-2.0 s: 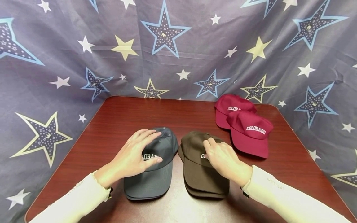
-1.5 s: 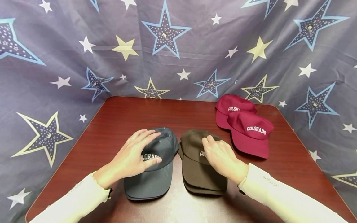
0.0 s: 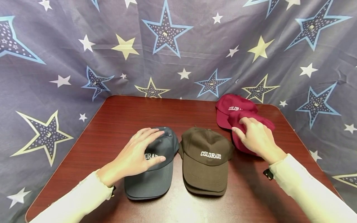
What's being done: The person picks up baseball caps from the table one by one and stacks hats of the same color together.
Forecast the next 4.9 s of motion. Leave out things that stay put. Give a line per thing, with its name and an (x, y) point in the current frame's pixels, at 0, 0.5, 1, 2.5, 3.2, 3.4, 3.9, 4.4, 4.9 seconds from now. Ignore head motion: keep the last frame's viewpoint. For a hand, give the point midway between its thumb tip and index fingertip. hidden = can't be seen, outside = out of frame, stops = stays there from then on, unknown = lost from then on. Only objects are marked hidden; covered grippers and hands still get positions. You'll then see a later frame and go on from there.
maroon baseball cap: (252, 133) (252, 133) (251, 133) (257, 136) (260, 151) (261, 156) (261, 164) (261, 168) (261, 169)
right hand: (231, 126) (245, 120) (244, 119) (251, 121) (253, 134) (253, 137) (252, 147) (250, 151) (250, 152)

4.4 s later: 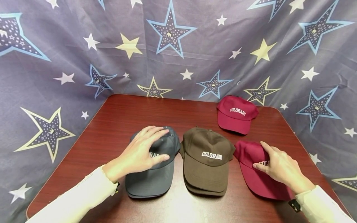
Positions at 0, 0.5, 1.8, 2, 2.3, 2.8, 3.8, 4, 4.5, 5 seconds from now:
maroon baseball cap: (263, 169) (262, 170) (254, 169) stops
right hand: (252, 152) (251, 153) (245, 131) (243, 126) (239, 119) (232, 110) (232, 107) (229, 107) (230, 111) (232, 112)

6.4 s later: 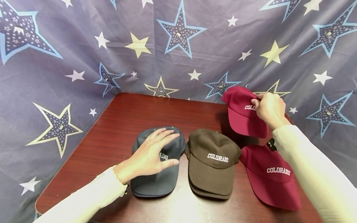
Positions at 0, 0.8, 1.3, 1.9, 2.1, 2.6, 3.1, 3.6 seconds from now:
maroon baseball cap: (248, 111) (262, 130) (271, 145) (276, 156) (275, 160) (272, 169) (270, 171) hidden
right hand: (249, 98) (264, 116) (275, 131) (278, 141) (277, 145) (272, 153) (268, 155) unknown

